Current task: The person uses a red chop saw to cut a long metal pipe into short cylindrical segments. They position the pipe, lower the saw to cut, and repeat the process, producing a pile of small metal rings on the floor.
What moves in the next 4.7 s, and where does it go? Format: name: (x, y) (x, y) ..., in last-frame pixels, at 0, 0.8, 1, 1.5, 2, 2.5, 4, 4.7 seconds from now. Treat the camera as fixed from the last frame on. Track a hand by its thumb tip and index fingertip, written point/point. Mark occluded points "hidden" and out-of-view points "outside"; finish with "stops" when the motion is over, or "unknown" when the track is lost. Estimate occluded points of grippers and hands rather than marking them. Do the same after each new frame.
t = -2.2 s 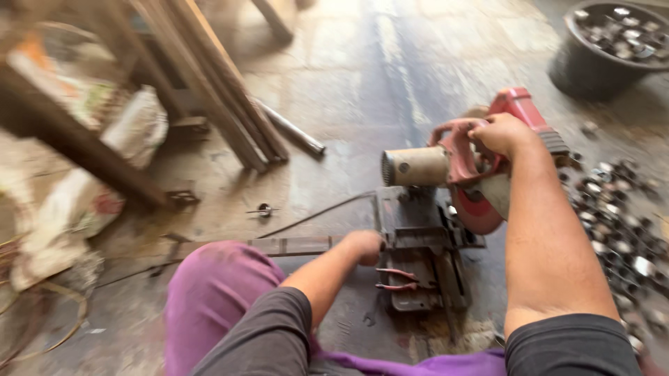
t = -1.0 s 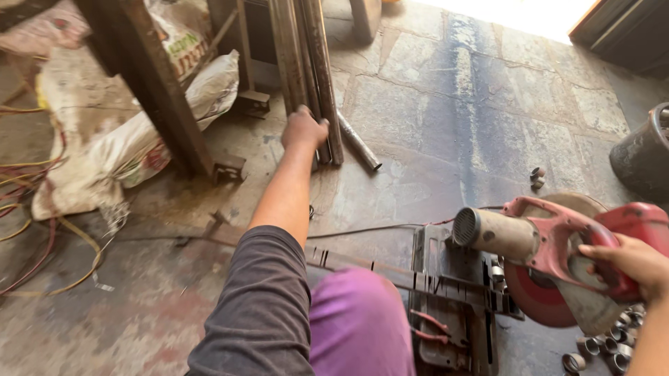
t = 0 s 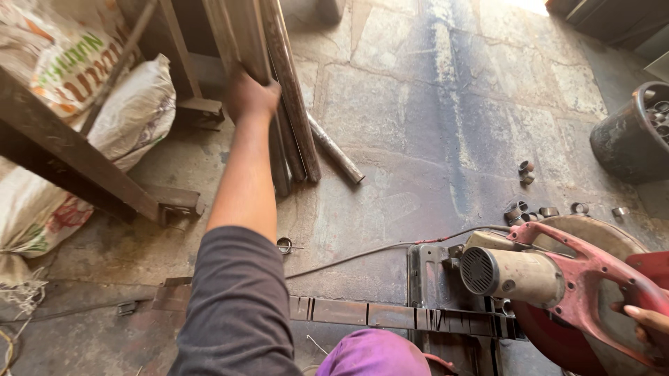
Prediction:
long metal pipe: (246, 42) (421, 185) (359, 232) (260, 278) (313, 291) (334, 302) (321, 304) (322, 306)
red chop saw: (575, 287) (542, 274) (545, 276) (553, 291) (551, 288) (549, 285) (554, 293) (552, 293)
left hand: (274, 82)/(248, 65) (337, 198)/(345, 168) (273, 239)/(291, 210) (247, 281)/(268, 265) (327, 283)/(315, 294) (323, 307)/(336, 288) (353, 306)/(358, 296) (370, 313)/(363, 295)
right hand: (613, 301)/(610, 298) (579, 243)/(564, 256) (600, 230)/(568, 243) (584, 249)/(565, 261) (572, 255)/(565, 262) (577, 260)/(565, 261) (577, 273)/(575, 272) (569, 285)/(575, 279)

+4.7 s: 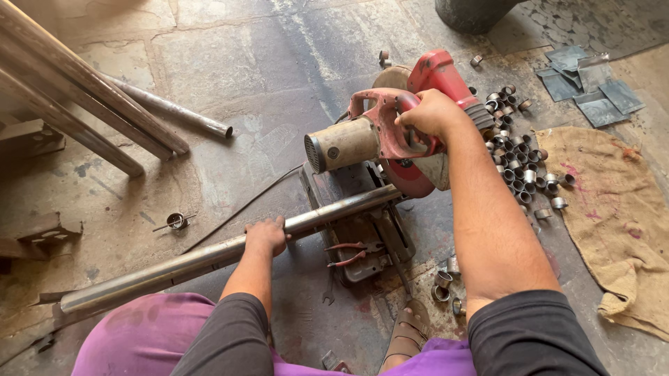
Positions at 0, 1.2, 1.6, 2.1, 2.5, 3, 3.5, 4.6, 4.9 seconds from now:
red chop saw: (392, 138) (396, 149) (393, 147) (390, 148) (391, 149) (390, 149) (391, 151) (395, 158) (395, 159)
right hand: (398, 124)/(404, 118) (401, 143)/(406, 138) (403, 141)/(409, 134) (401, 144)/(407, 137) (403, 145)/(409, 139) (403, 147)/(410, 141) (404, 151)/(412, 144) (407, 165)/(414, 154) (408, 168)/(416, 157)

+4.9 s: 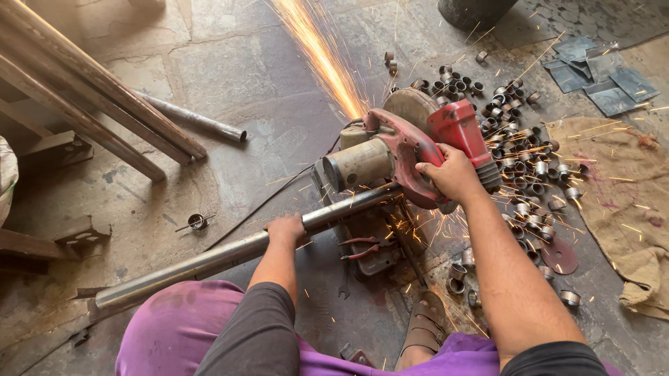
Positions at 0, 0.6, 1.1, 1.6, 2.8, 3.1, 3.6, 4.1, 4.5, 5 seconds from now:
long metal pipe: (251, 245) (253, 246) (251, 247) (251, 248) (259, 248) (265, 247) stops
red chop saw: (406, 158) (406, 161) (407, 166) (408, 165) (412, 141) (413, 142) (411, 145) stops
left hand: (300, 230)/(297, 217) (306, 233)/(299, 218) (307, 235)/(299, 219) (308, 236)/(299, 219) (287, 243)/(289, 230) (290, 239)/(293, 226) (299, 241)/(297, 227) (304, 237)/(297, 223) stops
right hand: (419, 167)/(427, 155) (420, 174)/(428, 159) (421, 181)/(429, 165) (422, 183)/(429, 167) (416, 123)/(423, 120) (414, 126)/(422, 121) (414, 131)/(418, 127) (418, 136)/(425, 135) (418, 142)/(426, 139) (418, 142)/(425, 136)

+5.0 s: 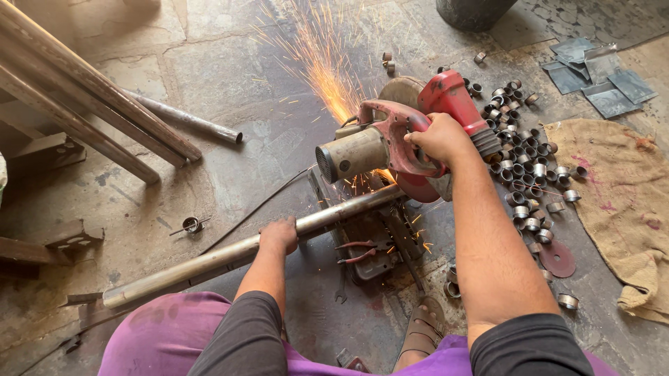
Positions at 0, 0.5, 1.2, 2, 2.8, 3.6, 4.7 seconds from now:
left hand: (296, 239)/(291, 223) (295, 237)/(292, 220) (288, 234)/(290, 224) (291, 233)/(291, 223) (286, 229)/(289, 219) (289, 227)/(291, 215) (293, 236)/(290, 216)
right hand: (408, 141)/(415, 135) (409, 141)/(418, 134) (410, 142)/(417, 135) (408, 148)/(419, 141) (408, 152)/(421, 147) (412, 159)/(423, 148) (415, 170)/(426, 156)

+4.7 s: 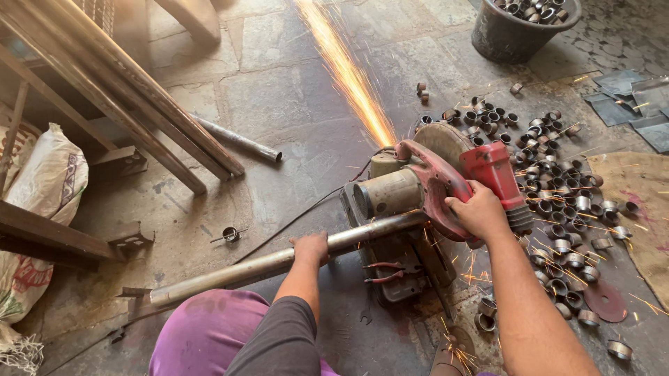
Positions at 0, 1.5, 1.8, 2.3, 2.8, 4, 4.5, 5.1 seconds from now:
long metal pipe: (291, 257) (291, 257) (286, 261) (293, 265) (305, 262) stops
red chop saw: (434, 188) (436, 191) (439, 195) (444, 175) (442, 174) (442, 177) (441, 179) (443, 183)
left hand: (324, 257)/(323, 237) (328, 259)/(325, 235) (322, 255)/(324, 236) (317, 261)/(320, 248) (329, 265)/(334, 246) (339, 265)/(335, 245) (342, 261)/(334, 247) (343, 261)/(335, 248)
right hand: (448, 201)/(460, 188) (452, 207)/(463, 192) (450, 213)/(461, 199) (448, 159)/(456, 157) (445, 159)/(455, 152) (446, 162)/(454, 157) (446, 168)/(454, 167) (450, 177)/(457, 176)

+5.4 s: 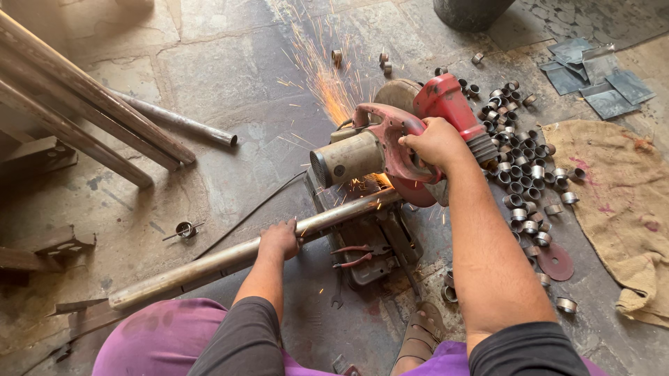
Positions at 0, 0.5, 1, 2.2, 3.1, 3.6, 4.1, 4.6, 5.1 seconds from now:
red chop saw: (396, 149) (396, 149) (396, 149) (396, 153) (398, 156) (397, 158) (397, 161) (398, 164) (399, 166)
right hand: (402, 144)/(410, 141) (402, 142)/(411, 139) (403, 143)/(412, 139) (403, 149)/(411, 144) (406, 156)/(415, 151) (408, 160)/(417, 155) (409, 164)/(420, 157) (409, 169)/(423, 157) (411, 175)/(423, 162)

